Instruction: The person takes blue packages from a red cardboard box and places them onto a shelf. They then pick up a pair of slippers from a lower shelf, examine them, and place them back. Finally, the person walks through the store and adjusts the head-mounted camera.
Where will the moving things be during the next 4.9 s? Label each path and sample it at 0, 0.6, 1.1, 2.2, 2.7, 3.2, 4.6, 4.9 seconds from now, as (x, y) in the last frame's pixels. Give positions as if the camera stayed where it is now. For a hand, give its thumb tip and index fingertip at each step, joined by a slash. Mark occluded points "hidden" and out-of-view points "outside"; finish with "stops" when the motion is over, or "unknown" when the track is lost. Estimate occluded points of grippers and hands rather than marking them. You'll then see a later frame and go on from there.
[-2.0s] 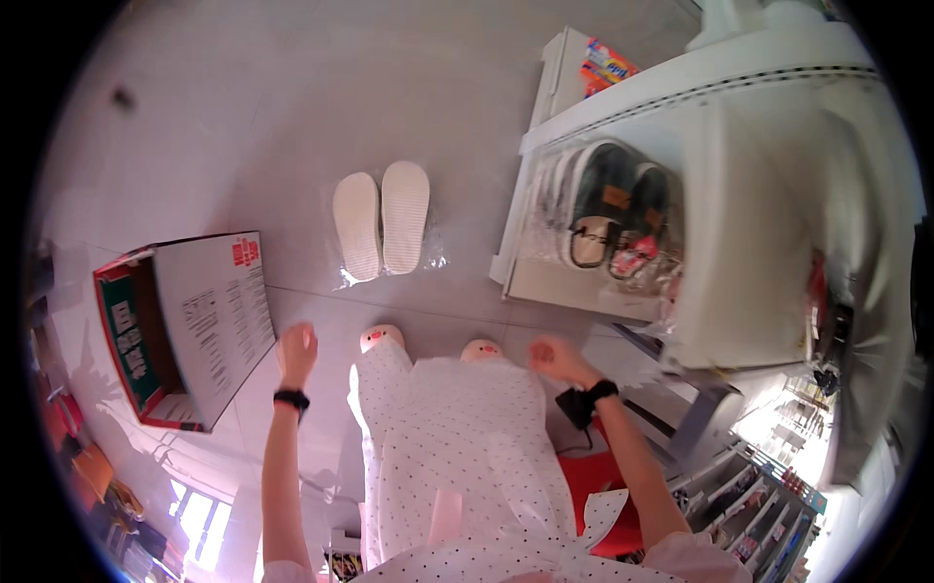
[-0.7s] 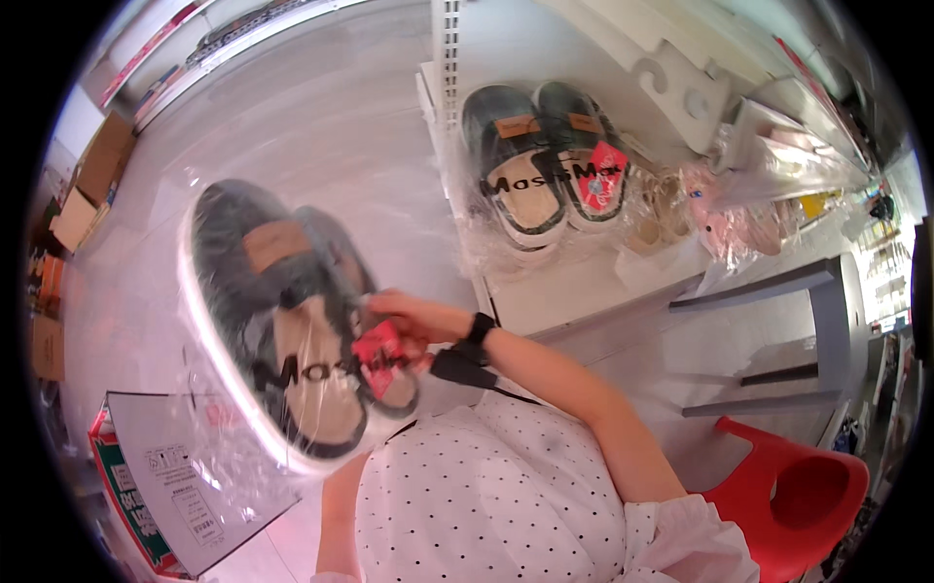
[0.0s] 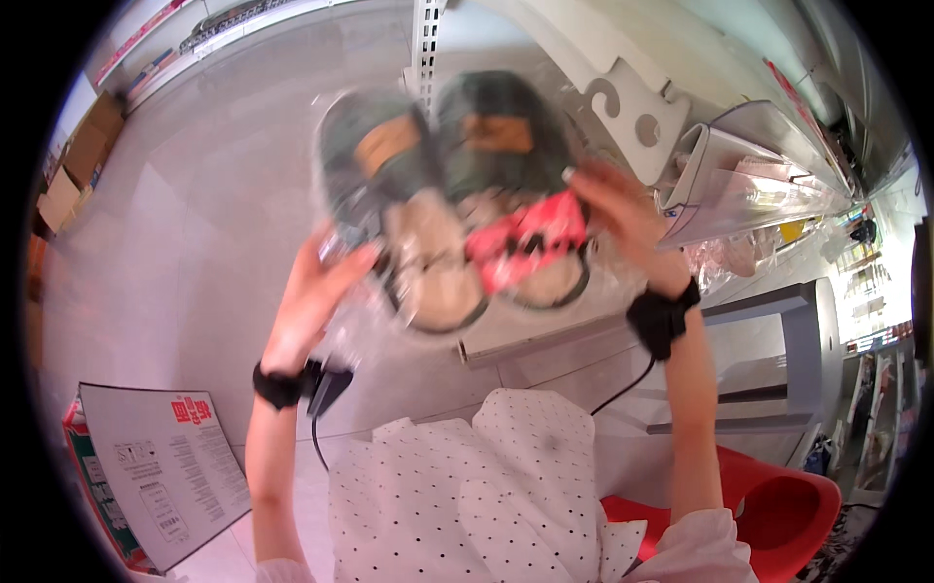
bagged green plaid slippers with red tag: (452, 201) (522, 160) (511, 166) (342, 251) (282, 360) (268, 370) (491, 221) (415, 242)
bagged green plaid slippers with red tag: (519, 174) (519, 174) (519, 174) hidden (337, 314) (331, 315) (299, 357) (299, 357)
left hand: (359, 255)/(351, 229) (454, 159)/(436, 157) (385, 190)/(411, 198) (249, 314)/(275, 296) (253, 425)/(270, 406) (241, 433)/(242, 435) (256, 404)/(224, 386) (260, 406)/(243, 403)
right hand: (590, 191)/(573, 177) (621, 182)/(622, 173) (615, 212)/(615, 206) (423, 305)/(423, 292) (364, 338)/(358, 335) (369, 364)/(380, 346) (561, 246)/(578, 224) (458, 287)/(459, 261)

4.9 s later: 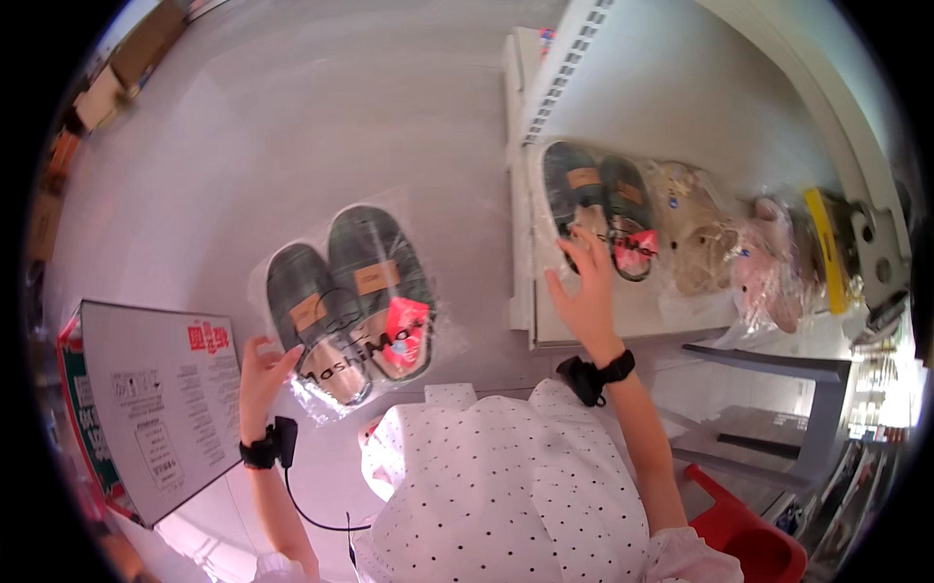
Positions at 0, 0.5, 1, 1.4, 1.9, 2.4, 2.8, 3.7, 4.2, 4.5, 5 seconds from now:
bagged green plaid slippers with red tag: (350, 306) (366, 317) (564, 231) (623, 198) (613, 190) (613, 190) (613, 190) (613, 190) (613, 190) (613, 190) hidden
bagged gray plaid slippers with white tag: hidden hidden (350, 302) (350, 302) (350, 302) (364, 312) (470, 250) (616, 181) stops
bagged green plaid slippers with white tag: hidden hidden hidden hidden hidden hidden (325, 319) (325, 319) (355, 313) (397, 265) (690, 170)
left hand: (294, 352)/(272, 342) (312, 375)/(297, 363) (342, 355)/(325, 309) (315, 353)/(282, 310) (304, 344)/(280, 336) (332, 367)/(324, 361) (353, 365)/(353, 303) (326, 346)/(315, 346) (313, 360)/(309, 345) (322, 343)/(315, 297) (649, 191)/(621, 166)
right hand: (552, 272)/(562, 247) (432, 345)/(448, 312) (639, 297)/(657, 262) (673, 245)/(676, 231) (599, 278)/(609, 260) (433, 340)/(452, 312) (598, 314)/(598, 285) (636, 269)/(648, 258) (430, 334)/(443, 324) (501, 331)/(514, 274) (736, 252)/(739, 240)

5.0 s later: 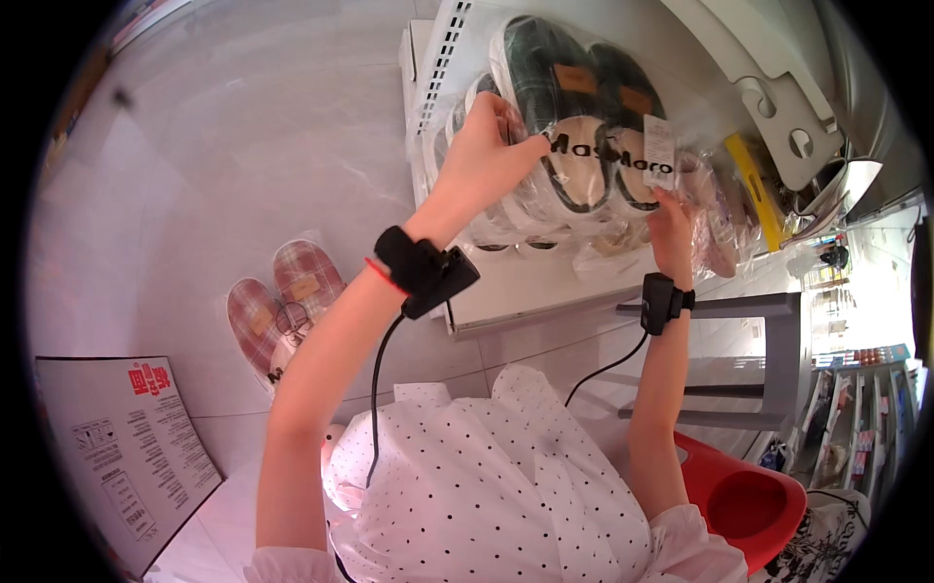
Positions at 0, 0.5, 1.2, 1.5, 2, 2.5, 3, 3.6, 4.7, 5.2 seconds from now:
bagged green plaid slippers with white tag: (581, 120) (549, 136) (545, 133) (545, 133) (545, 133) (545, 133) (545, 133) (545, 133) (545, 133) hidden
bagged pink plaid slippers: (285, 309) (285, 309) (285, 309) (295, 320) (294, 325) (390, 235) (576, 180) (557, 163) (543, 59) (543, 59)
left hand: (538, 146)/(507, 128) (505, 156)/(455, 129) (227, 255)/(211, 246) (253, 363)/(242, 364) (242, 376)/(243, 360) (265, 364)/(243, 280) (471, 191)/(448, 141) (499, 111)/(465, 96) (130, 356)/(137, 336) (195, 508)/(200, 521)
right hand: (651, 200)/(653, 188) (625, 183)/(618, 174) (530, 271)/(538, 267) (353, 330)/(363, 311) (346, 361)/(363, 335) (492, 334)/(506, 280) (658, 215)/(657, 201) (633, 171)/(630, 171) (474, 518)/(482, 529) unknown

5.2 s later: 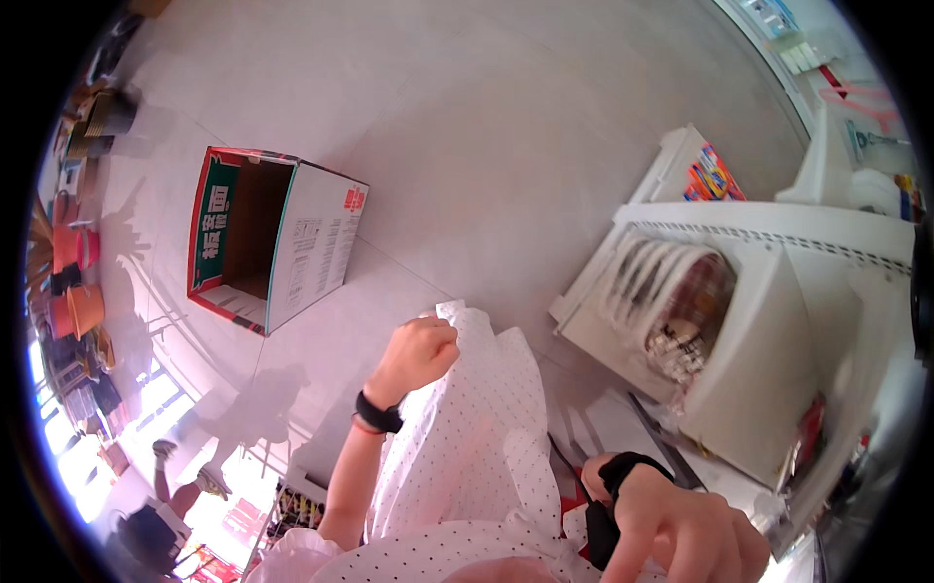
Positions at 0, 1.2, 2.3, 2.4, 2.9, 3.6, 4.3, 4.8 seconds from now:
red, white and green cardboard box: (274, 238) (274, 238) (240, 225) (229, 238) (171, 191) (83, 417) (95, 476) (95, 484)
left hand: (449, 352)/(440, 356) (333, 480)/(345, 483) (236, 537)/(242, 534) (211, 514)/(217, 510) (169, 485)/(173, 481) (108, 465)/(114, 462) (107, 481)/(109, 480) (105, 494)/(105, 495)
right hand: outside outside (281, 240)/(304, 239) (259, 227)/(281, 220) (164, 187)/(169, 174) (68, 398)/(68, 396) (83, 459)/(84, 458) (92, 469)/(93, 466)

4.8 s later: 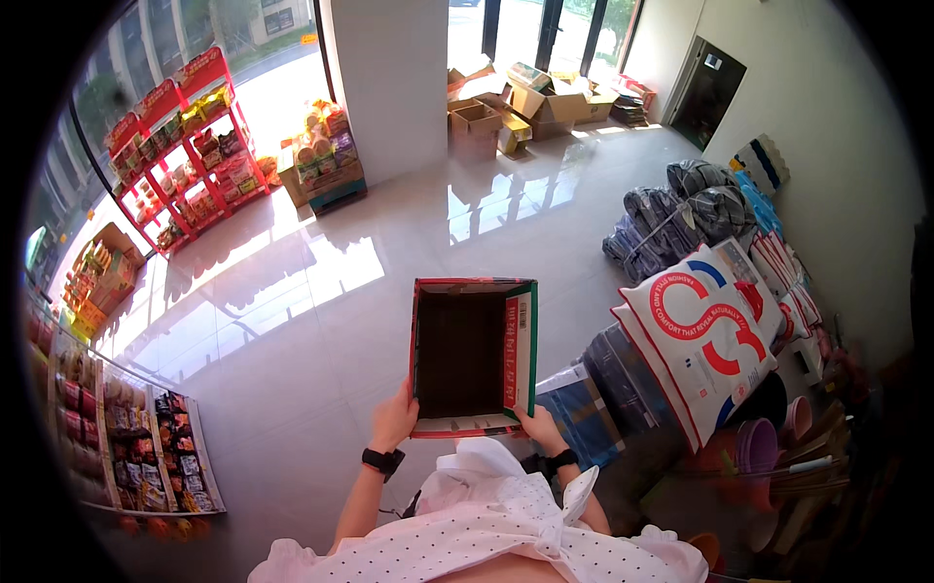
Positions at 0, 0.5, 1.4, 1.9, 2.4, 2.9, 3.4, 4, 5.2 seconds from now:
red, white and green cardboard box: (473, 357) (428, 164) (497, 121) (503, 122) (511, 127) hidden hidden hidden hidden
left hand: (413, 402)/(409, 378) (396, 203)/(394, 198) (401, 141)/(400, 144) (422, 118)/(420, 122) (497, 161)/(492, 162) (546, 252)/(539, 255) (517, 372)/(511, 368) outside unknown
right hand: (515, 410)/(518, 416) (468, 220)/(474, 233) (499, 150)/(499, 155) (489, 154)/(494, 160) (506, 211)/(503, 214) (386, 233)/(387, 232) (355, 336)/(356, 341) (317, 511)/(319, 508) unknown

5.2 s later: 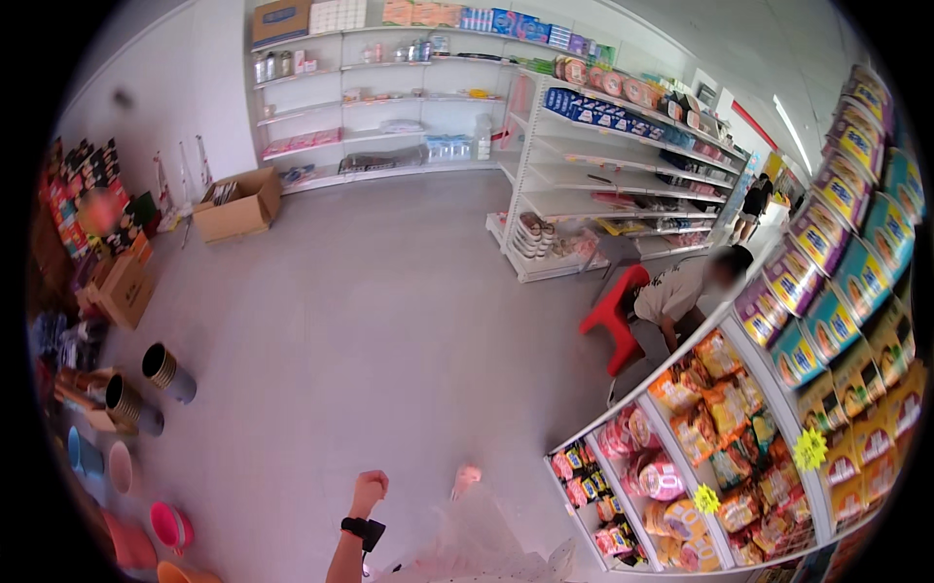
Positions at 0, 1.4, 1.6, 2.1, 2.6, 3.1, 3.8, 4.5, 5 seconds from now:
gray plastic stool: (613, 255) (613, 255) (613, 255) (614, 258) (653, 244) (677, 261) (682, 263) (685, 231) (685, 231)
small black fabric item: hidden hidden hidden hidden hidden (637, 209) (637, 209) (670, 217) (677, 210)
left hand: (377, 489)/(385, 489) (593, 211)/(597, 212) (597, 215)/(600, 216) (585, 223)/(589, 224) (605, 221)/(609, 223) (629, 222)/(631, 224) (639, 208)/(638, 205) (669, 218)/(669, 213) (676, 212)/(675, 205)
right hand: (557, 545)/(551, 549) (635, 251)/(633, 252) (630, 249)/(629, 249) (606, 256)/(606, 259) (644, 241)/(650, 246) (670, 259)/(675, 263) (677, 263)/(680, 264) (679, 216)/(679, 214) (679, 210)/(680, 208)

